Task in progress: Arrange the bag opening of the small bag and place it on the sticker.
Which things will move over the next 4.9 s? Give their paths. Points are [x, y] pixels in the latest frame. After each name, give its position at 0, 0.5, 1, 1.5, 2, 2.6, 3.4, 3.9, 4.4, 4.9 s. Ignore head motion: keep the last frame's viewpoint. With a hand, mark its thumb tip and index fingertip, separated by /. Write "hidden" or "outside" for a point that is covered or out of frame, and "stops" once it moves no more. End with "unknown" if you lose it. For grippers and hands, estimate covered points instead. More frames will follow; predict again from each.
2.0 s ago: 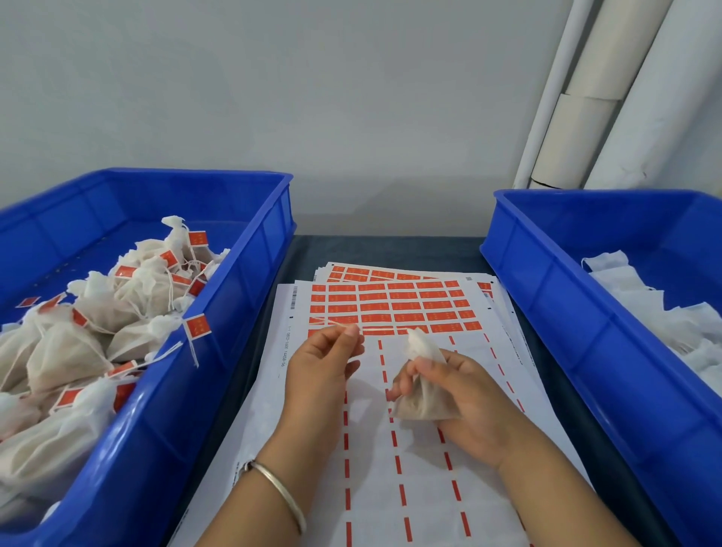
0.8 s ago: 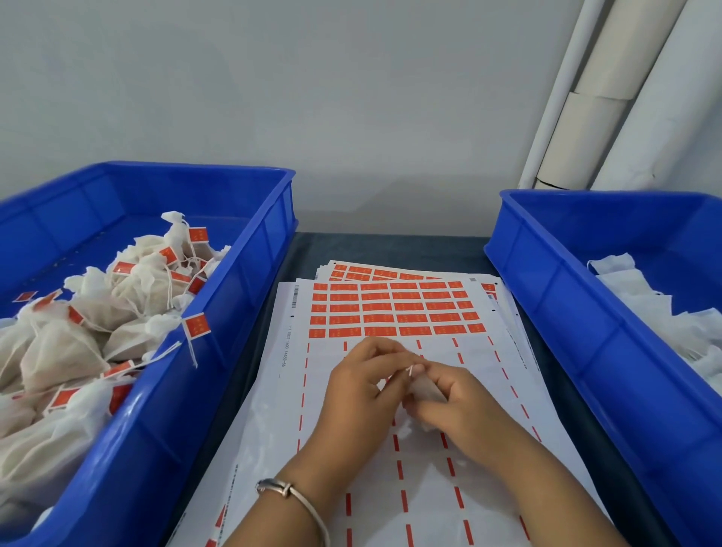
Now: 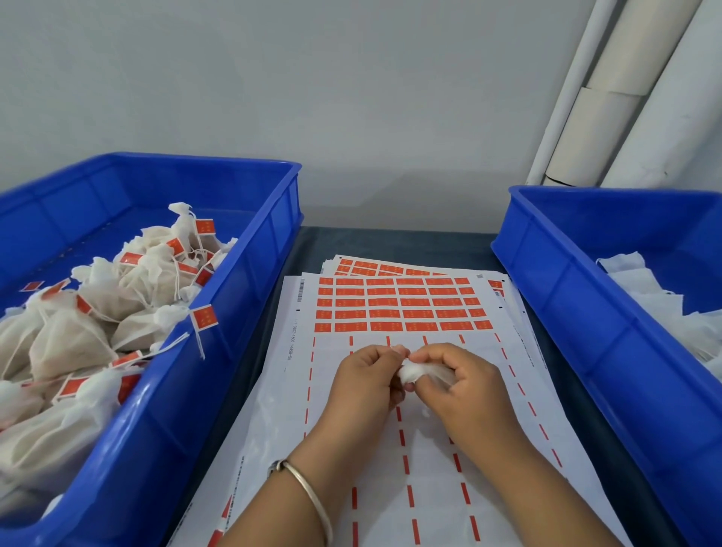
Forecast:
small white drawstring bag: [426, 374] [426, 375] [435, 382] [431, 378] [432, 391] [445, 390] [463, 415] [464, 418] [524, 378] [521, 395]
white sheet of red stickers: [406, 387] [406, 387] [406, 387] [406, 387] [406, 387] [406, 387] [406, 387] [416, 406] [390, 416] [379, 412]
left hand: [400, 344]/[419, 359] [406, 358]/[399, 333] [433, 356]/[420, 353] [409, 354]/[409, 362] [422, 359]/[417, 345] [418, 355]/[421, 353] [390, 339]/[391, 337] [440, 409]/[399, 349] [426, 399]/[407, 344] [494, 377]/[470, 329]
right hand: [405, 374]/[409, 366] [411, 356]/[407, 364] [422, 341]/[413, 355] [414, 349]/[412, 359] [421, 357]/[399, 351] [425, 353]/[407, 341] [437, 346]/[399, 357] [467, 357]/[449, 353] [514, 320]/[501, 325] [509, 339]/[498, 345]

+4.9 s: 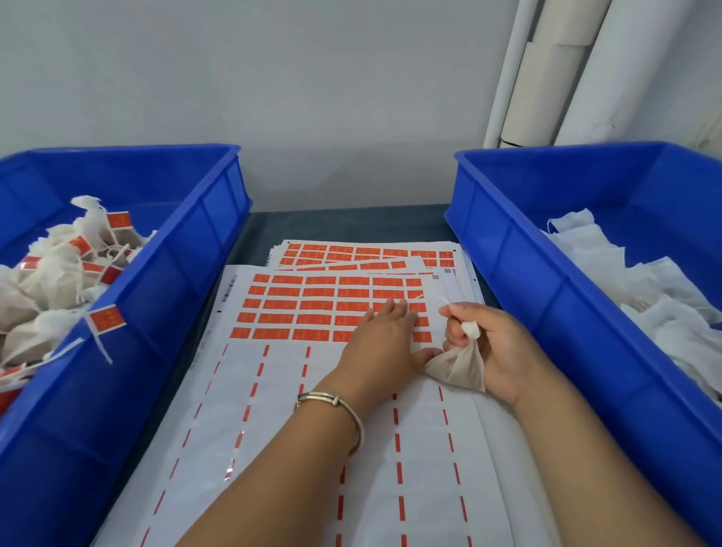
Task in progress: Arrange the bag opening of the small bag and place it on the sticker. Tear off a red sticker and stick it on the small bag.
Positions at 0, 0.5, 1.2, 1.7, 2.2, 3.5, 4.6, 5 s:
small white drawstring bag: [460, 362] [457, 363] [456, 364] [456, 364] [456, 363] [454, 362] [407, 353] [417, 361]
red sticker label: hidden hidden [421, 341] [422, 346] [423, 344] [400, 319] [431, 297] [442, 307]
left hand: [441, 346]/[418, 301] [434, 345]/[427, 308] [416, 357]/[432, 320] [435, 343]/[427, 330] [433, 339]/[426, 335] [402, 308]/[401, 313] [415, 280]/[429, 281] [422, 290]/[440, 295]
right hand: [447, 307]/[437, 314] [447, 303]/[436, 312] [444, 305]/[432, 310] [445, 304]/[431, 306] [444, 304]/[432, 306] [441, 302]/[429, 306] [442, 294]/[445, 290] [448, 287]/[451, 283]

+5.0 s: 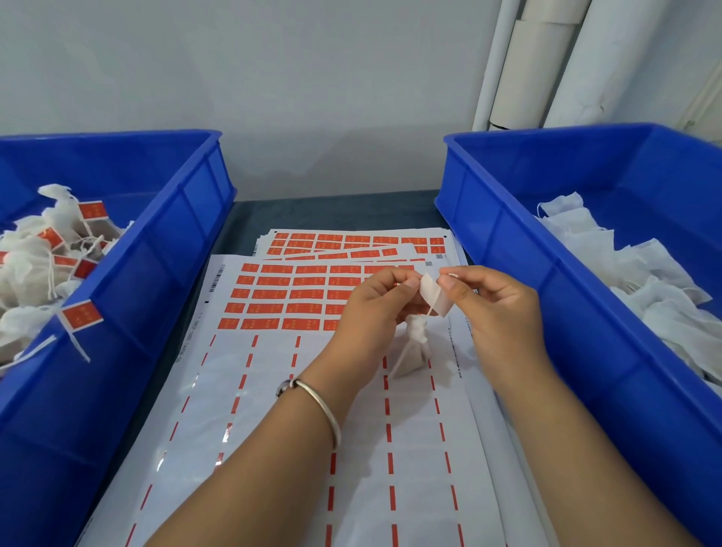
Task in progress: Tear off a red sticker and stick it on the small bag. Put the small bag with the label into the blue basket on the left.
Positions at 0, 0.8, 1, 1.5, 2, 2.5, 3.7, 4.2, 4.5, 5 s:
small white drawstring bag: [411, 348] [418, 351] [417, 354] [408, 353] [402, 347] [429, 338] [119, 218] [102, 222] [90, 226] [90, 226]
red sticker label: [434, 293] [449, 300] [450, 298] [442, 300] [431, 295] [442, 280] hidden hidden hidden hidden
left hand: [414, 277]/[432, 282] [435, 296]/[450, 296] [444, 304]/[456, 296] [442, 307]/[449, 294] [426, 285]/[430, 283] [440, 307]/[437, 298] [110, 199]/[120, 207] [205, 189]/[208, 208] [359, 331]/[354, 323] [372, 342]/[357, 301]
right hand: [441, 273]/[444, 269] [451, 269]/[452, 267] [449, 270]/[450, 271] [446, 273]/[449, 261] [428, 289]/[457, 242] [446, 269]/[472, 240] [410, 292]/[395, 293] [364, 306]/[363, 315] [508, 138]/[490, 137] [621, 307]/[627, 315]

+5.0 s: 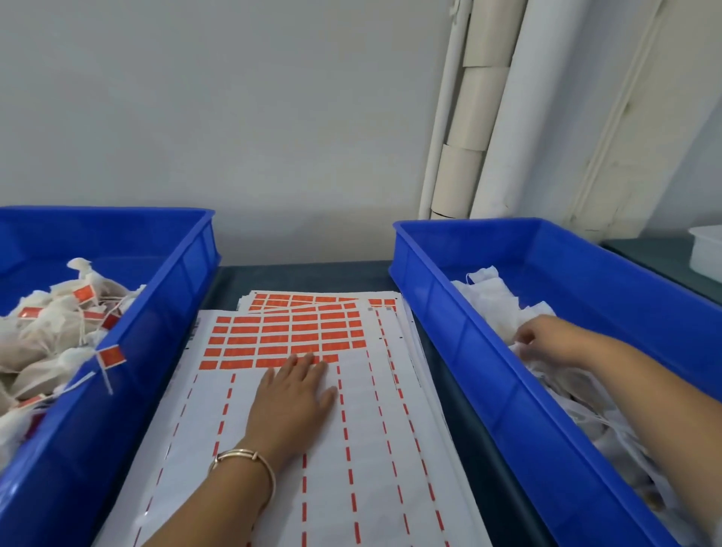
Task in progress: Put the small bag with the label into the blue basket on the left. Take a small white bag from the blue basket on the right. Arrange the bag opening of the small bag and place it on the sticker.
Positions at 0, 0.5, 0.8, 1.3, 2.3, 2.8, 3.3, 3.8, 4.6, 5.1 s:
small white drawstring bag: [528, 352] [493, 248] [374, 303] [320, 369] [316, 389] [320, 394] [319, 389] [351, 365] [323, 407] [324, 380]
left hand: [337, 382]/[325, 350] [328, 369]/[325, 354] [292, 307]/[303, 301] [306, 359]/[305, 342] [296, 364]/[302, 353] [281, 353]/[287, 346] [247, 342]/[246, 332] [308, 384]/[317, 376] [315, 371]/[321, 374] [306, 360]/[315, 363]
right hand: [519, 352]/[523, 357] [504, 220]/[504, 217] [368, 266]/[365, 266] [328, 337]/[329, 340] [294, 370]/[298, 362] [297, 372]/[298, 368] [287, 406]/[293, 406] [328, 349]/[325, 341] [300, 406]/[296, 410] [303, 379]/[307, 356]

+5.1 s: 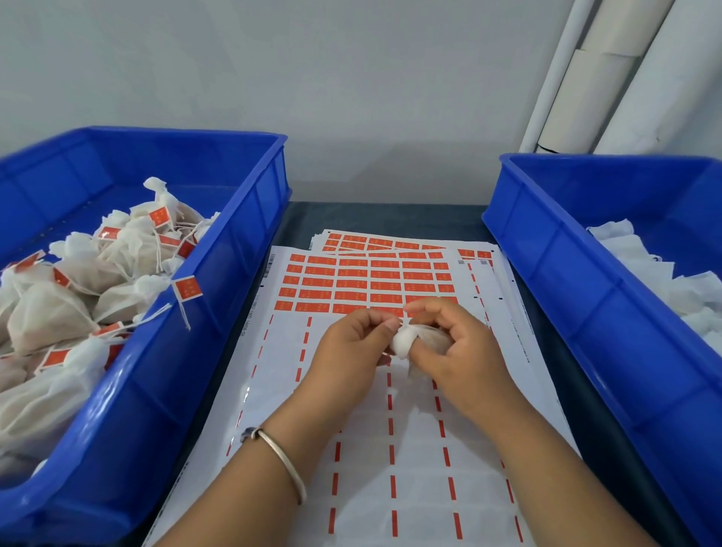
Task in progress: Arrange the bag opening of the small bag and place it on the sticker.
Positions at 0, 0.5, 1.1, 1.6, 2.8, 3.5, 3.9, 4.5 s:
small white drawstring bag: [420, 343] [422, 339] [417, 360] [424, 362] stops
left hand: [396, 315]/[408, 320] [402, 320]/[406, 315] [397, 314]/[391, 305] [412, 336]/[420, 309] [408, 342]/[402, 335] [383, 330]/[385, 342] [413, 337]/[418, 332] [379, 318]/[383, 311]
right hand: [394, 338]/[404, 313] [401, 325]/[404, 318] [399, 328]/[386, 322] [410, 325]/[387, 315] [402, 329]/[394, 326] [396, 334]/[391, 338] [401, 331]/[392, 334] [399, 335]/[395, 323]

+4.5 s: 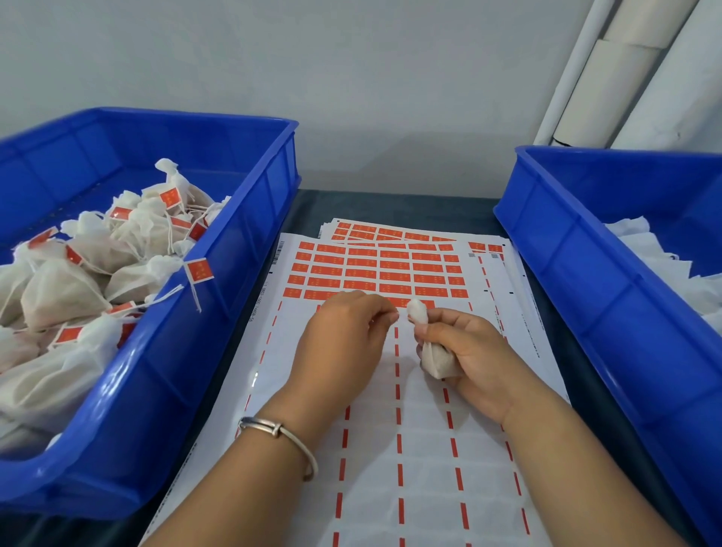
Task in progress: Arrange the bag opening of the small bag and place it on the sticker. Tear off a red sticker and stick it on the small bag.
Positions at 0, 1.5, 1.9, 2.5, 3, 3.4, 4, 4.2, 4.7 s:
small white drawstring bag: [434, 348] [505, 349] [500, 357] [495, 363] [495, 365] [493, 363] [489, 363] [476, 362] [424, 349]
red sticker label: [427, 306] [427, 306] [427, 306] [428, 310] [428, 308] [421, 308] [398, 288] [379, 269] [430, 282]
left hand: [390, 306]/[393, 299] [439, 298]/[424, 270] [441, 317]/[425, 282] [435, 307]/[426, 291] [427, 297]/[420, 303] [433, 299]/[425, 293] [385, 269]/[388, 275] [367, 261]/[375, 272] [406, 268]/[421, 273]
right hand: [408, 325]/[405, 312] [485, 282]/[476, 286] [476, 289]/[466, 291] [467, 295]/[461, 295] [466, 295]/[460, 296] [465, 293]/[459, 294] [462, 297]/[456, 299] [466, 294]/[461, 296] [436, 292]/[436, 296]

